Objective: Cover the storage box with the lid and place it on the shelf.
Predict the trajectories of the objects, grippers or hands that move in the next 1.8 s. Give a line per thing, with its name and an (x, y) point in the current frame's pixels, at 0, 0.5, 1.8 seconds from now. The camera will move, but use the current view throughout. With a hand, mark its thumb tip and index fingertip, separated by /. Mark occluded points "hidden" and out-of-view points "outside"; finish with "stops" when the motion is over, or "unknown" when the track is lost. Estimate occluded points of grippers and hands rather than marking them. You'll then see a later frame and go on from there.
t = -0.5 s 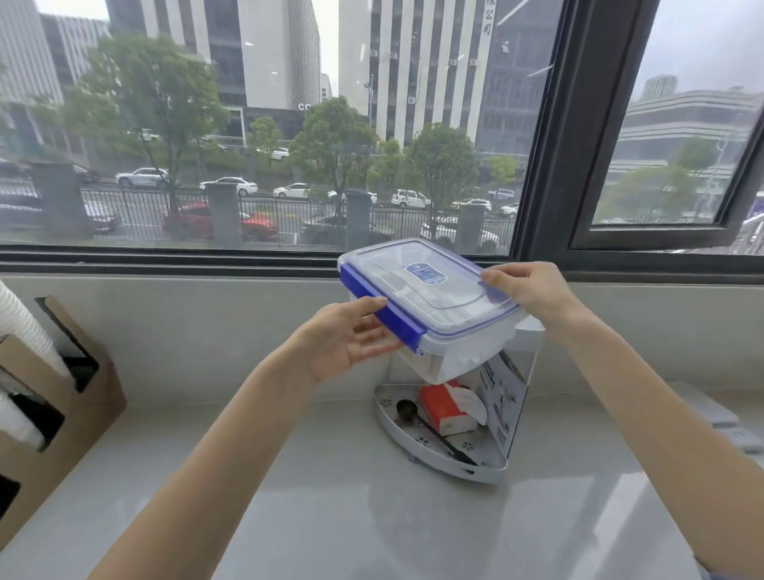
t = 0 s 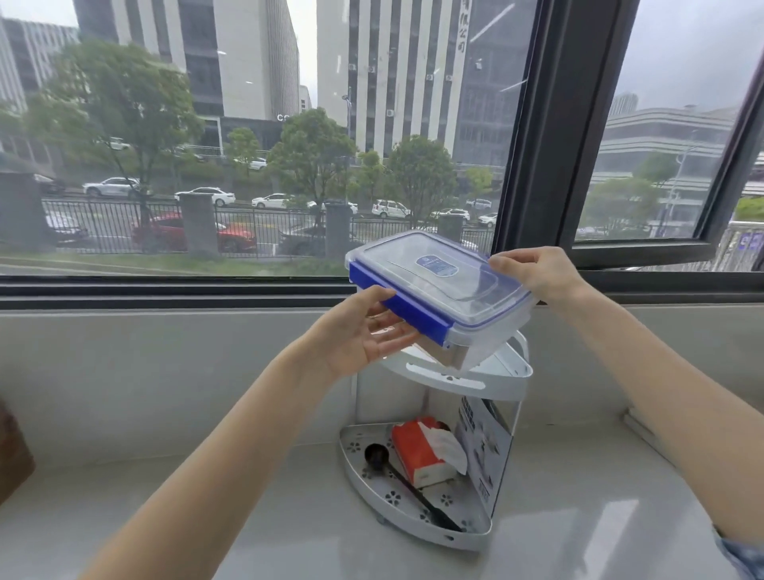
clear plastic storage box with blue-latched lid: (442, 297) (427, 307) (431, 321)
left hand: (401, 299)/(407, 304) (394, 305)/(405, 310) (368, 289)/(377, 299)
right hand: (485, 258)/(484, 257) (466, 270)/(468, 272) (448, 273)/(446, 268)

